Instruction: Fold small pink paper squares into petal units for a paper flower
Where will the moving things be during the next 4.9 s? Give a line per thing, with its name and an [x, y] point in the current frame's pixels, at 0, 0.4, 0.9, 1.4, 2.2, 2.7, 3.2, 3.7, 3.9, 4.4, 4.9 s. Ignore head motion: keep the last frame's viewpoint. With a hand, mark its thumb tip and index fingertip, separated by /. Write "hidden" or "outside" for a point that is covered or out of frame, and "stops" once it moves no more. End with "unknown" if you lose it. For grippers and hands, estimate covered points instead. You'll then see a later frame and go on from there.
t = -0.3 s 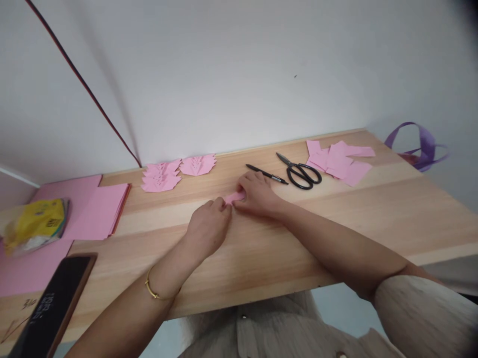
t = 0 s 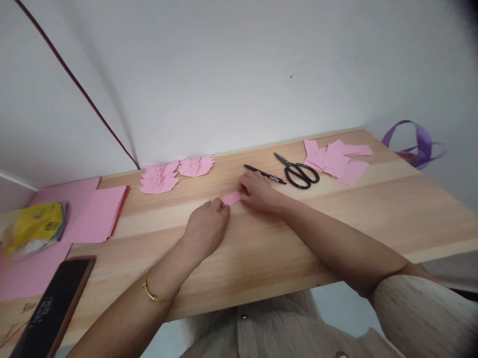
left hand: [224, 215]/[223, 215] [222, 216]/[224, 213] [222, 218]/[218, 224] [225, 217]/[222, 218] [227, 208]/[220, 213] [222, 207]/[234, 203] [220, 209]/[231, 210] [216, 212]/[227, 215] [215, 212]/[224, 219] stops
right hand: [243, 195]/[242, 193] [234, 203]/[237, 192] [236, 201]/[238, 192] [226, 207]/[232, 190] [241, 196]/[241, 188] [240, 197]/[241, 187] [241, 197]/[241, 188] [241, 196]/[241, 188] [241, 196]/[241, 188] [241, 192]/[241, 187] [230, 205]/[234, 192]

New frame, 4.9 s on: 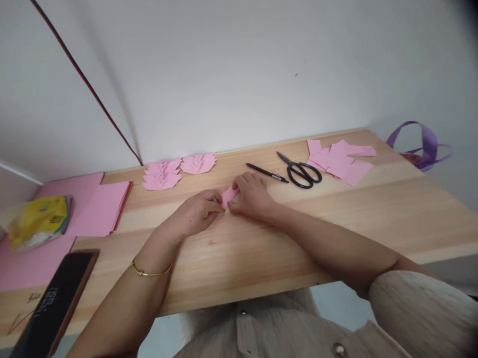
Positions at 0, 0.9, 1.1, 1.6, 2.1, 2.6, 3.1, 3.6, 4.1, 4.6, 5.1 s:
left hand: [218, 212]/[226, 216] [219, 212]/[226, 218] [219, 213]/[227, 216] [220, 213]/[227, 217] [222, 214]/[227, 217] [221, 213]/[227, 216] [221, 214]/[228, 217] [222, 213]/[228, 215] [218, 211]/[223, 214] [221, 206]/[233, 200] [217, 207]/[229, 206]
right hand: [232, 203]/[235, 190] [236, 193]/[239, 185] [244, 183]/[243, 182] [241, 188]/[241, 183] [236, 191]/[240, 184] [234, 192]/[239, 184] [231, 194]/[237, 183] [234, 192]/[236, 184] [237, 195]/[232, 195] stops

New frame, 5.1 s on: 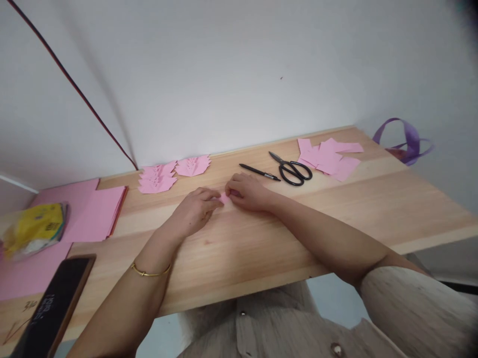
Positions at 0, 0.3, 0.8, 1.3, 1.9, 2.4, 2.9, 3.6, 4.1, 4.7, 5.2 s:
left hand: [212, 207]/[224, 207] [209, 208]/[219, 211] [209, 209]/[219, 212] [208, 210]/[217, 213] [208, 210]/[217, 213] [208, 209]/[217, 213] [208, 210]/[217, 213] [207, 211]/[211, 217] [217, 207]/[229, 204] [208, 210]/[219, 213] [208, 210]/[219, 213]
right hand: [232, 196]/[229, 196] [233, 195]/[230, 196] [227, 200]/[229, 196] [234, 196]/[233, 192] [230, 195]/[232, 190] [239, 192]/[233, 190] [232, 196]/[231, 190] [235, 194]/[233, 191] [234, 195]/[231, 190] [235, 194]/[232, 190] [224, 202]/[229, 189]

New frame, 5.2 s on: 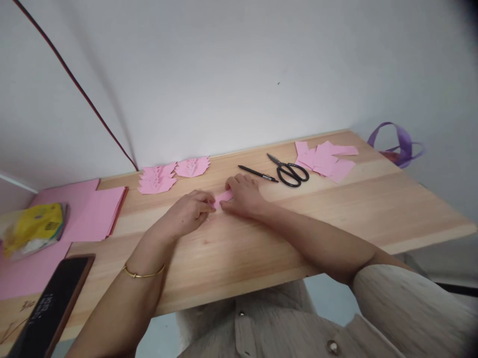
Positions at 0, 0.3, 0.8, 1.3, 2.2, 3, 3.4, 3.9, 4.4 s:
left hand: [207, 211]/[218, 214] [207, 211]/[218, 214] [207, 211]/[217, 215] [206, 211]/[216, 216] [206, 211]/[216, 215] [217, 211]/[226, 202] [216, 211]/[220, 212] stops
right hand: [223, 203]/[228, 190] [235, 195]/[233, 189] [227, 199]/[230, 189] [239, 193]/[233, 189] [236, 192]/[232, 189] [235, 194]/[232, 190] [236, 194]/[232, 190] [236, 191]/[232, 190] [233, 196]/[232, 189]

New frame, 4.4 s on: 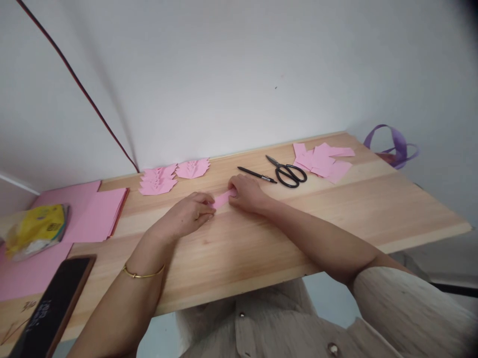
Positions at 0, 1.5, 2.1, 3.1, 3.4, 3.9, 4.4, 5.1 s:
small folded pink paper: [222, 199] [218, 201] [219, 203] [220, 195] [218, 195] [219, 193] [219, 192] [208, 189]
left hand: [213, 214]/[218, 216] [212, 211]/[206, 207] [212, 211]/[207, 207] [218, 199]/[216, 204] [219, 199]/[219, 203] [212, 192]/[210, 201] [220, 200]/[215, 206] [215, 195]/[214, 194]
right hand: [232, 197]/[231, 190] [229, 201]/[226, 193] [230, 203]/[225, 194] [223, 193]/[226, 196] [222, 195]/[225, 199] [224, 192]/[227, 197] [222, 194]/[224, 198] [225, 191]/[228, 191]

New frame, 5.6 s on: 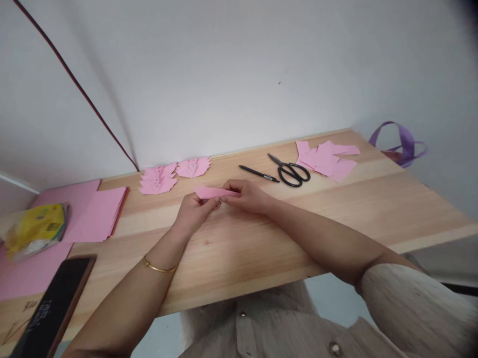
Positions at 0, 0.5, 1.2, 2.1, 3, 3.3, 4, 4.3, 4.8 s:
left hand: [221, 199]/[221, 200] [209, 190]/[207, 198] [216, 196]/[215, 197] [213, 195]/[213, 189] [222, 200]/[223, 191] [222, 198]/[220, 191] [220, 197]/[218, 193] [220, 197]/[218, 194] [223, 199]/[223, 195]
right hand: [224, 199]/[223, 199] [225, 195]/[226, 197] [225, 199]/[222, 199] [227, 192]/[225, 192] [226, 188]/[227, 187] [229, 191]/[226, 193] [222, 196]/[217, 194] [221, 198]/[219, 196] [223, 194]/[225, 190]

